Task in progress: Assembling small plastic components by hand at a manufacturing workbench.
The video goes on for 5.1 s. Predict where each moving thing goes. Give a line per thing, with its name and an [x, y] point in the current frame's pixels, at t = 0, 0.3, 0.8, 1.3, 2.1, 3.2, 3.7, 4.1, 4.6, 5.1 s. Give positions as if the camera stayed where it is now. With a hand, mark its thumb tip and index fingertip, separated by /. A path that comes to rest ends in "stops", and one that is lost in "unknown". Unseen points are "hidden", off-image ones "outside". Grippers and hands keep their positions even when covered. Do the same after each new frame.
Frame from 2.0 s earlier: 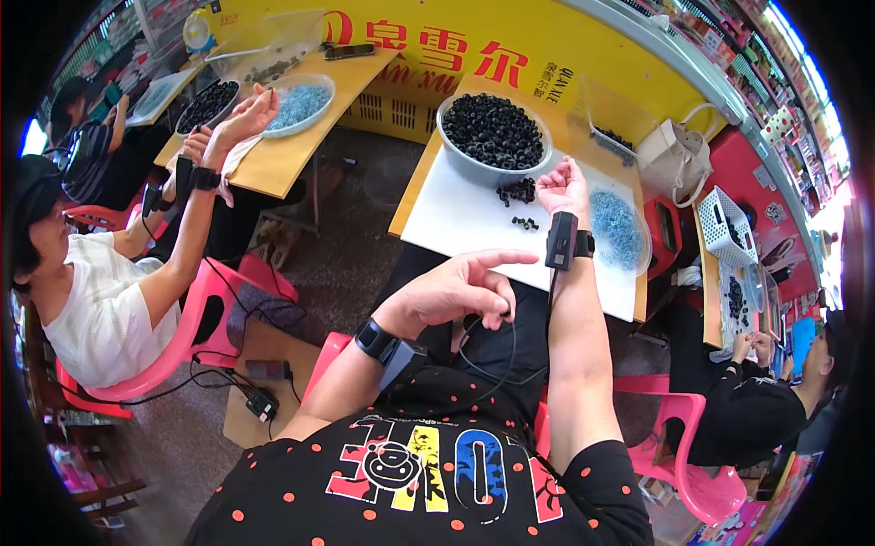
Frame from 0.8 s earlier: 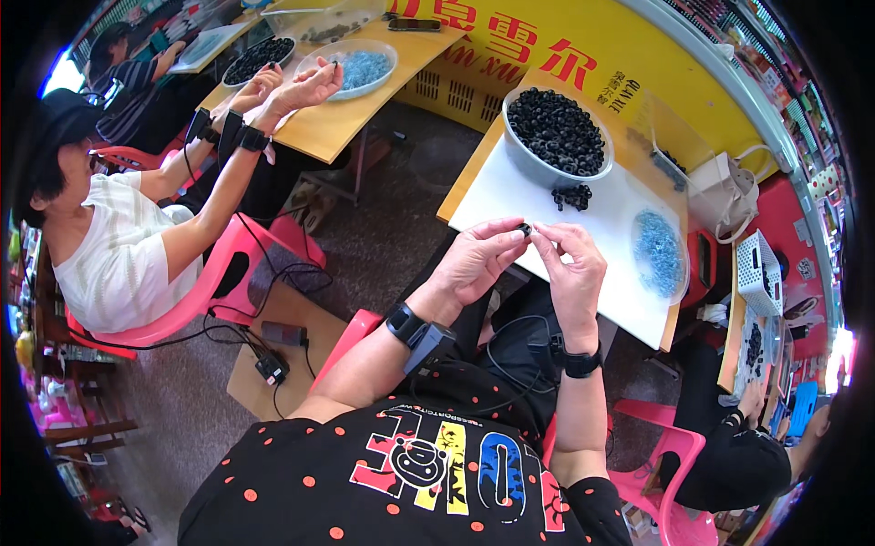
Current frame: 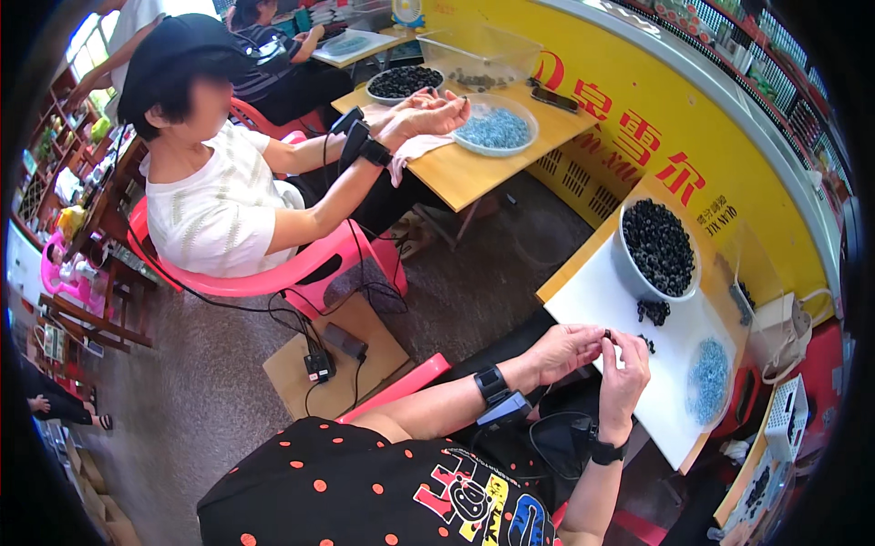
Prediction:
black plastic cap: [607, 333] [596, 321] [620, 291] [622, 308] [623, 309] [618, 348] [617, 348] [613, 361] [610, 367] [617, 375]
left hand: [595, 327]/[605, 328] [586, 318]/[596, 316] [613, 285]/[620, 286] [616, 299]/[623, 298] [618, 304]/[624, 301] [610, 343]/[615, 340] [609, 343]/[616, 340] [608, 351]/[617, 345] [607, 358]/[618, 350] [614, 382]/[626, 364]
right hand: [605, 340]/[612, 329] [599, 339]/[607, 322] [659, 353]/[660, 350] [659, 327]/[660, 322] [647, 352]/[652, 347] [621, 355]/[625, 348] [616, 357]/[624, 354] [605, 366]/[615, 350] [602, 367]/[610, 352] [627, 365]/[616, 362]

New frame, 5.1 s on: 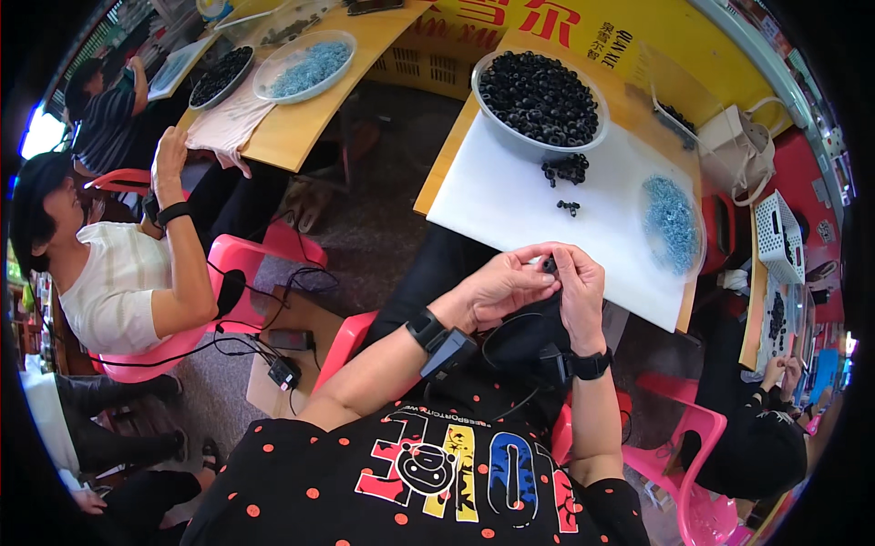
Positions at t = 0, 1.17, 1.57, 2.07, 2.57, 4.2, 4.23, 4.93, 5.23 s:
black plastic cap: [550, 265] [506, 226] [480, 215] [496, 224] [516, 224] [534, 256] [536, 257] [536, 261] hidden
left hand: [547, 275]/[557, 247] [495, 223]/[505, 220] [468, 214]/[481, 211] [481, 219]/[495, 215] [503, 219]/[513, 215] [526, 241]/[535, 232] [527, 242]/[536, 232] [527, 254]/[533, 241] [540, 223]/[541, 203]
right hand: [555, 249]/[541, 251] [588, 247]/[584, 239] [598, 233]/[596, 226] [580, 212]/[575, 203] [587, 217]/[584, 206] [534, 259]/[540, 239] [535, 261]/[539, 240] [525, 269]/[526, 247] [547, 231]/[549, 212]

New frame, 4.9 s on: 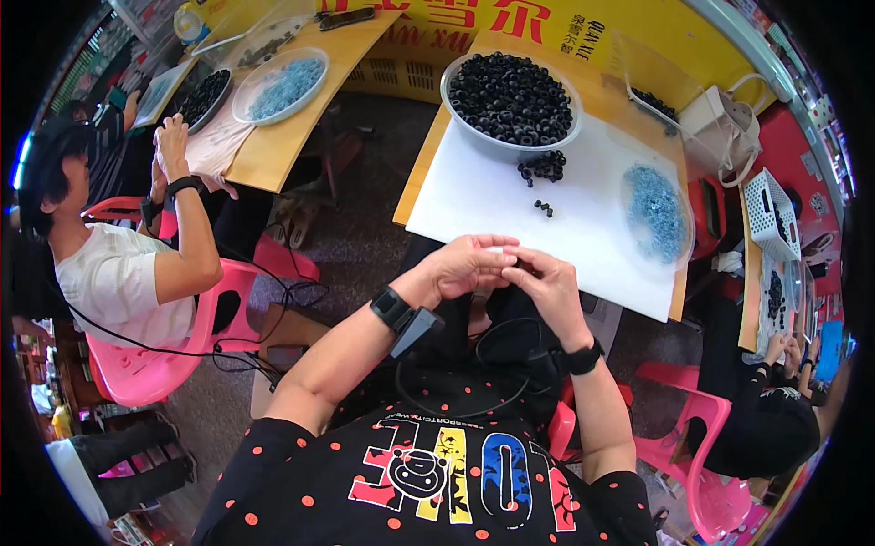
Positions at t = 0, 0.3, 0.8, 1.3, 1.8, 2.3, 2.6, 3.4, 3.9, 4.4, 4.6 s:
black plastic cap: [518, 262] hidden hidden hidden [526, 208] [554, 232] hidden hidden hidden hidden hidden
left hand: [508, 256]/[515, 241] [521, 223]/[520, 204] [516, 225]/[520, 217] [513, 224]/[514, 219] [517, 207]/[522, 196] [516, 204]/[518, 211] [510, 201]/[508, 201] [513, 201]/[510, 201] [512, 200]/[510, 202] [507, 195]/[514, 188] [506, 190]/[510, 187]
right hand: [507, 271]/[506, 249] [528, 231]/[528, 212] [529, 223]/[529, 214] [524, 225]/[526, 219] [546, 223]/[547, 206] [558, 235]/[559, 226] [664, 125]/[678, 117] [559, 188]/[558, 175] [563, 200]/[559, 185] [542, 206]/[542, 194] [545, 202]/[548, 191]

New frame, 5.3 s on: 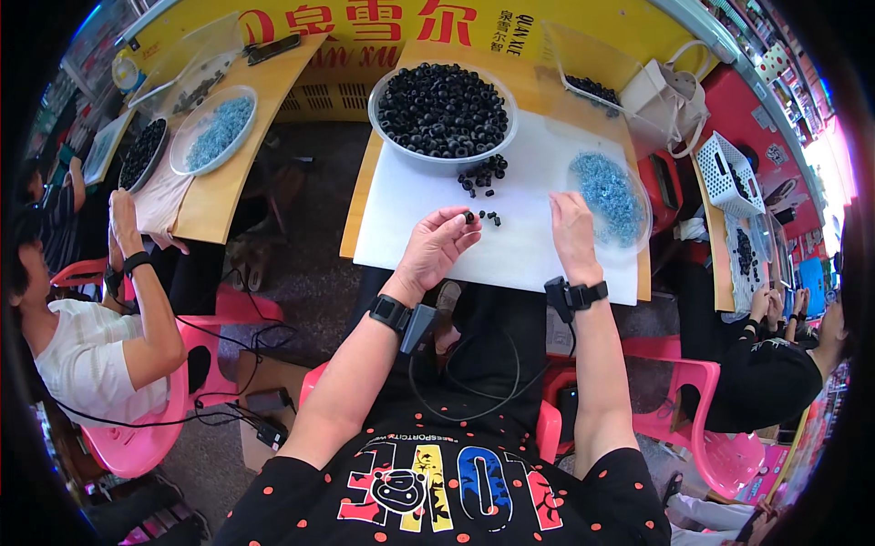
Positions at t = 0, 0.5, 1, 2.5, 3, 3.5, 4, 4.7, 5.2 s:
black plastic cap: [469, 217] [475, 228] [486, 239] [492, 248] [494, 251] [492, 256] [493, 280] [493, 268] hidden
left hand: [456, 216]/[463, 209] [465, 226]/[471, 219] [474, 240]/[481, 231] [477, 246]/[484, 238] [479, 247]/[486, 239] [478, 252]/[487, 242] [483, 271]/[493, 251] [479, 259]/[495, 249] [460, 208]/[471, 229]
right hand: [552, 201]/[550, 197] [522, 214]/[521, 211] [494, 245]/[495, 224] [522, 249]/[516, 235] [506, 258]/[504, 243] [497, 267]/[499, 253] [492, 287]/[489, 263] [488, 278]/[481, 263] [619, 93]/[608, 88]

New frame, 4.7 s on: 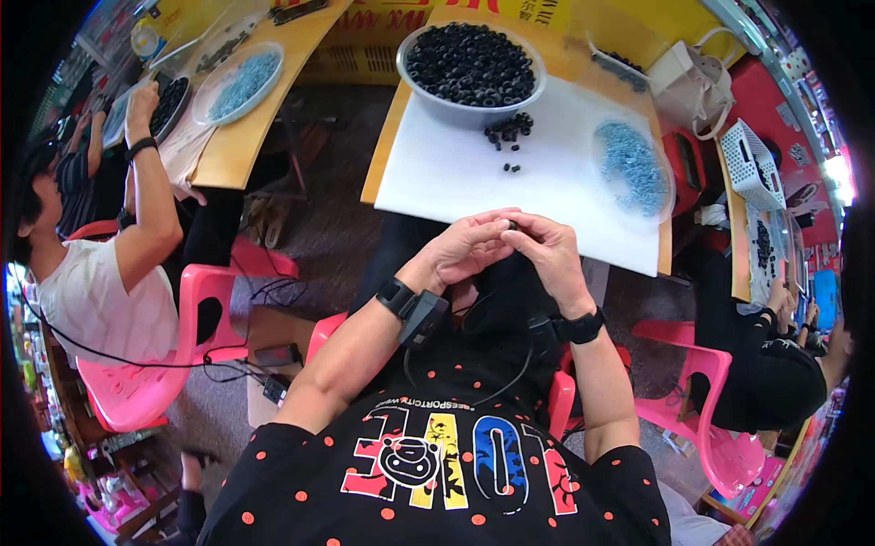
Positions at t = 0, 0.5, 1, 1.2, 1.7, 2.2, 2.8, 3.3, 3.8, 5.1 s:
black plastic cap: hidden hidden hidden hidden hidden hidden hidden [499, 172] [475, 168] [463, 163]
left hand: [500, 215]/[515, 208] [482, 165]/[493, 186] [485, 146]/[487, 138] [500, 150]/[503, 139] [460, 176]/[466, 166] [464, 181]/[472, 176] [465, 183]/[473, 177] [486, 172]/[490, 168] [465, 161]/[477, 162] [451, 159]/[463, 155]
right hand: [507, 234]/[502, 219] [643, 64]/[632, 60] [530, 121]/[523, 117] [526, 132]/[517, 127] [545, 179]/[547, 171] [547, 189]/[553, 172] [522, 150]/[528, 146] [505, 178]/[505, 171] [629, 202]/[625, 195] [619, 192]/[617, 188]

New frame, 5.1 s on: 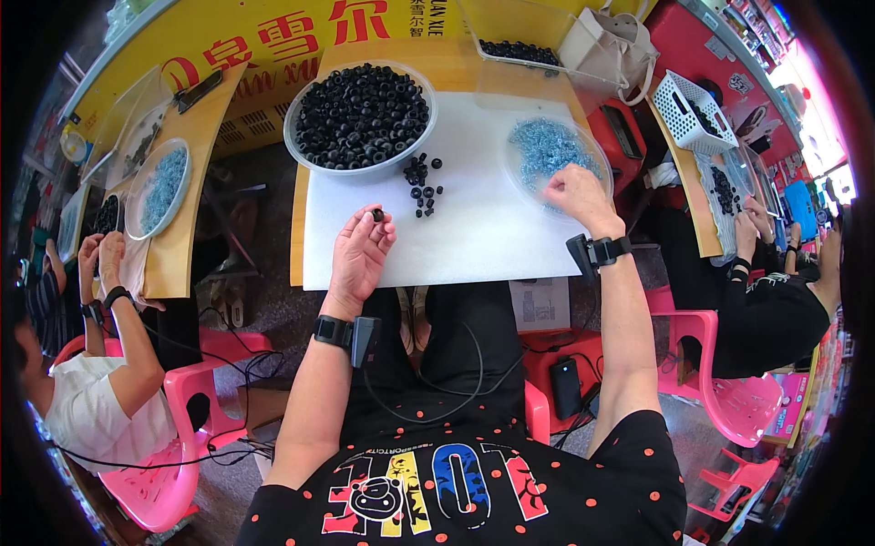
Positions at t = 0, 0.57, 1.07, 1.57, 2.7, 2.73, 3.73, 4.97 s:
black plastic cap: [377, 214] [378, 214] [378, 216] [382, 217] [435, 239] [438, 238] [409, 244] [416, 245]
left hand: [364, 214]/[375, 205] [364, 214]/[376, 206] [365, 216]/[376, 207] [371, 215]/[380, 208] [424, 244]/[432, 229] [425, 245]/[432, 229] [397, 247]/[406, 232] [396, 246]/[405, 233]
right hand: [553, 187]/[550, 184] [568, 174]/[561, 173] [552, 179]/[551, 176] [555, 174]/[555, 164] [502, 211]/[494, 194] [493, 216]/[486, 199] [463, 201]/[458, 183] [428, 255]/[427, 239]

